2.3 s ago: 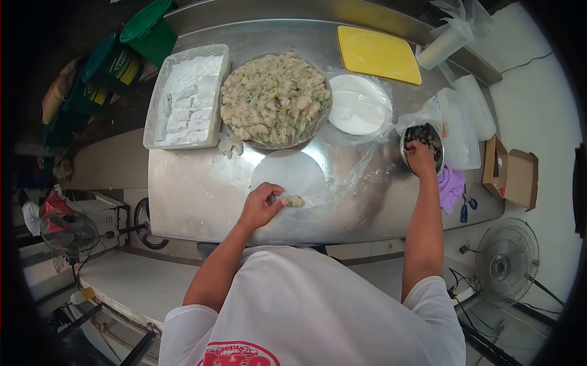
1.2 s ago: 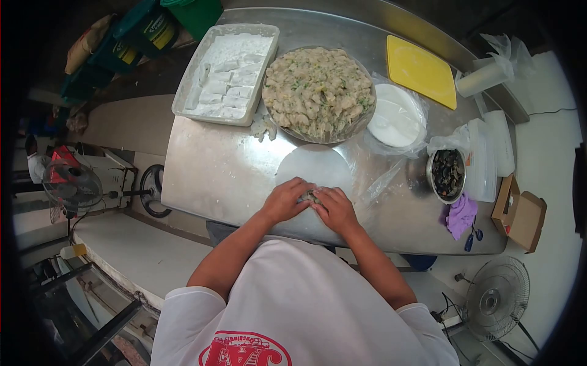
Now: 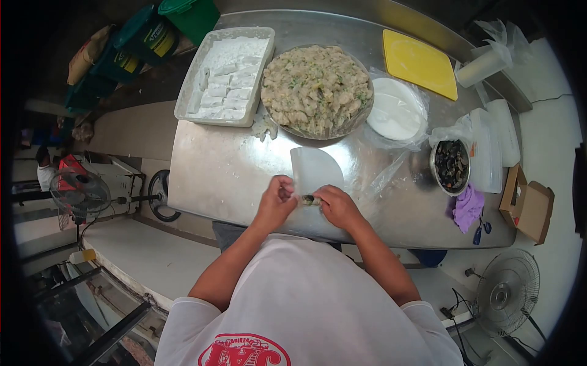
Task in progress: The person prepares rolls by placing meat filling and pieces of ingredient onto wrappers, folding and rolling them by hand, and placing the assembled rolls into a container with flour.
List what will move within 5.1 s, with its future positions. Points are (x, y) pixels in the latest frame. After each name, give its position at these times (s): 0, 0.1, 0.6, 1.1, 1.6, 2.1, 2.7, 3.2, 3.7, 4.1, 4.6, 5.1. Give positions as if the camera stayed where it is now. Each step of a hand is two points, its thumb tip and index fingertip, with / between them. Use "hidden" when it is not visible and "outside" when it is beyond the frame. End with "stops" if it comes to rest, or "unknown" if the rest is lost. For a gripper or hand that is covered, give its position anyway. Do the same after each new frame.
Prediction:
round white roll wrapper: (316, 176) (316, 174) (317, 175) (319, 175) (308, 173) (310, 177) (309, 175) (310, 173) (310, 170) (310, 170) (306, 170) (282, 157)
left hand: (296, 196)/(290, 182) (306, 200)/(302, 184) (311, 202)/(311, 190) (309, 185)/(309, 176) (311, 178)/(312, 172) (309, 180)/(306, 162) (305, 198)/(306, 189) (307, 187)/(308, 179) (308, 181)/(308, 176) (308, 184)/(309, 171) (306, 173)/(304, 164) (281, 161)/(281, 145)
right hand: (325, 201)/(316, 193) (321, 204)/(313, 195) (326, 204)/(335, 201) (326, 201)/(337, 183) (320, 194)/(324, 188) (318, 202)/(315, 197) (313, 200)/(312, 189) (315, 188)/(313, 178) (315, 181)/(312, 175) (316, 179)/(315, 173) (308, 179)/(309, 166) (333, 98)/(344, 86)

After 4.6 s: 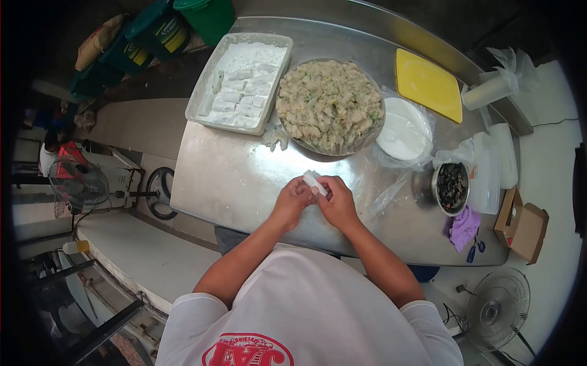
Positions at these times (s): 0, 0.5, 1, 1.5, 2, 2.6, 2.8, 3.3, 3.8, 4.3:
round white roll wrapper: (315, 183) (297, 170) (300, 170) (220, 88) (239, 65) stops
round white roll wrapper: hidden hidden hidden hidden hidden (406, 131) (407, 132) (333, 189) (318, 185) (321, 185)
left hand: (315, 187)/(313, 178) (294, 174)/(293, 158) (297, 168)/(296, 154) (227, 94)/(227, 77) (250, 35)/(251, 24) (401, 143)/(400, 140) (409, 134)/(407, 132) (333, 218)/(335, 209) (306, 217)/(312, 211) (316, 210)/(318, 202)
right hand: (316, 193)/(318, 180) (347, 115)/(357, 104) (298, 201)/(301, 164) (340, 219)/(341, 208) (352, 220)/(353, 213) (380, 239)/(383, 232) (385, 245)/(386, 240) (346, 205)/(350, 195) (327, 220)/(327, 204) (328, 210)/(332, 194)

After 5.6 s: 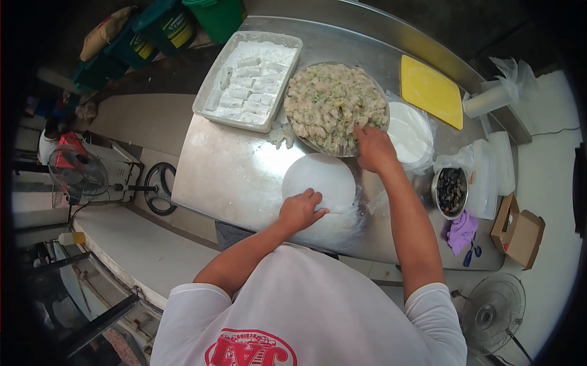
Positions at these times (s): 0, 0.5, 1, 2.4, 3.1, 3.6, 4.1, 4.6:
portion of meat filling: hidden (347, 145) (335, 170) (312, 206) (318, 205) stops
dark ingredient slice: hidden hidden hidden hidden hidden (454, 192) (461, 189) (336, 198)
left hand: (325, 212)/(316, 203) (328, 213)/(317, 202) (317, 210)/(313, 196) (311, 211)/(313, 198) (318, 212)/(320, 202) (316, 215)/(318, 191) stops
right hand: (363, 152)/(357, 128) (355, 154)/(347, 148) (340, 181)/(329, 164) (323, 211)/(322, 205) (372, 201)/(371, 200) (453, 198)/(460, 189) (459, 190)/(462, 186) (341, 201)/(342, 196)

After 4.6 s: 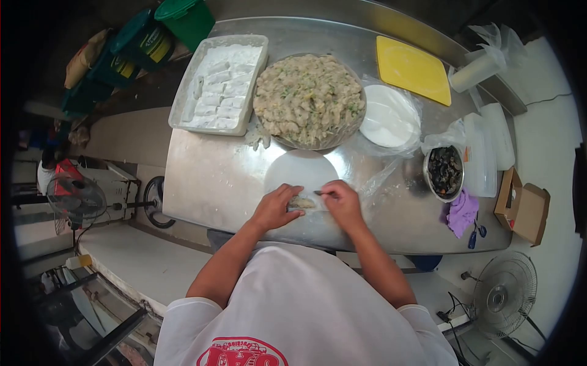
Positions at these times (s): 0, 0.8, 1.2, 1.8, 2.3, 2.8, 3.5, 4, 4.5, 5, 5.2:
dark ingredient slice: (319, 192) (301, 198) (300, 198) (301, 198) (300, 199) hidden hidden hidden hidden hidden hidden
left hand: (301, 213)/(301, 190) (273, 202)/(263, 191) (283, 201)/(279, 190) (280, 196)/(273, 179) (295, 199)/(292, 182) (302, 206)/(303, 196) (301, 188)/(297, 184) (297, 180)/(296, 165) (293, 211)/(293, 197) (297, 204)/(298, 200) (296, 201)/(297, 192)
right hand: (323, 195)/(324, 190) (313, 210)/(312, 198) (309, 205)/(308, 201) (334, 147)/(325, 138) (308, 207)/(304, 202) (325, 185)/(327, 171) (307, 205)/(304, 202) (304, 201)/(303, 195) (302, 215)/(302, 200) (304, 207)/(302, 199) (304, 202)/(302, 194)

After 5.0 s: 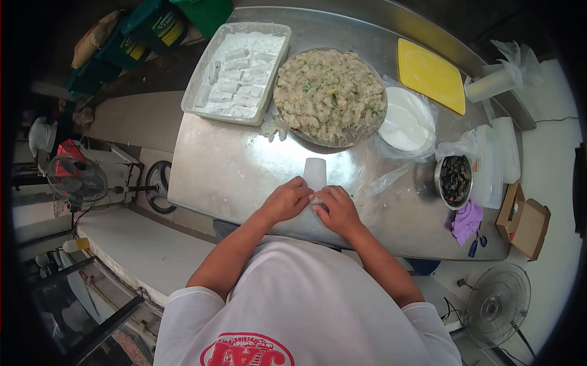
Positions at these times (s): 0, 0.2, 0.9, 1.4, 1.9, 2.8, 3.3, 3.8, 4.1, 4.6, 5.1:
round white roll wrapper: (315, 181) (315, 181) (314, 176) (311, 179) (297, 167) (270, 151) (258, 46) hidden hidden hidden (269, 48)
round white roll wrapper: hidden hidden hidden hidden hidden hidden hidden hidden (409, 120) (421, 127) (315, 185)
left hand: (310, 200)/(311, 196) (310, 197)/(312, 188) (309, 189)/(309, 180) (305, 188)/(300, 174) (294, 164)/(295, 149) (271, 141)/(263, 134) (262, 54)/(260, 33) (352, 47)/(357, 34) (406, 142)/(409, 138) (419, 145)/(417, 142) (303, 219)/(306, 211)
right hand: (318, 203)/(317, 195) (318, 198)/(316, 190) (316, 191)/(313, 181) (317, 194)/(313, 179) (329, 145)/(332, 126) (334, 182)/(327, 174) (342, 164)/(349, 151) (380, 207)/(378, 202) (393, 215)/(392, 207) (411, 229)/(412, 220) (379, 127)/(382, 122)

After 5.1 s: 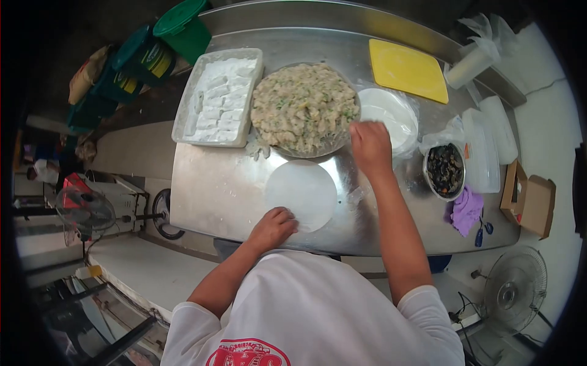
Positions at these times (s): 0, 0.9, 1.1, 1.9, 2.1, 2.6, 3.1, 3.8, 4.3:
round white roll wrapper: (301, 196) (293, 192) (287, 189) (288, 185) (289, 190) (288, 191) (286, 192) stops
portion of meat filling: hidden (318, 144) (319, 141) (294, 201) (302, 210) (290, 213) stops
small lump of meat filling: hidden hidden hidden hidden hidden hidden hidden (306, 149) (315, 171)
left hand: (294, 230)/(296, 222) (292, 226)/(298, 223) (294, 225)/(299, 222) (292, 209)/(293, 196) (291, 214)/(293, 197) (283, 215)/(289, 201) (290, 220)/(289, 210) (294, 219)/(294, 209) (294, 221)/(292, 201)
right hand: (351, 131)/(353, 126) (328, 144)/(327, 142) (323, 146)/(316, 135) (290, 211)/(285, 196) (298, 216)/(296, 201) (294, 216)/(289, 206) (297, 214)/(294, 209) (308, 159)/(303, 146) (313, 172)/(315, 167)

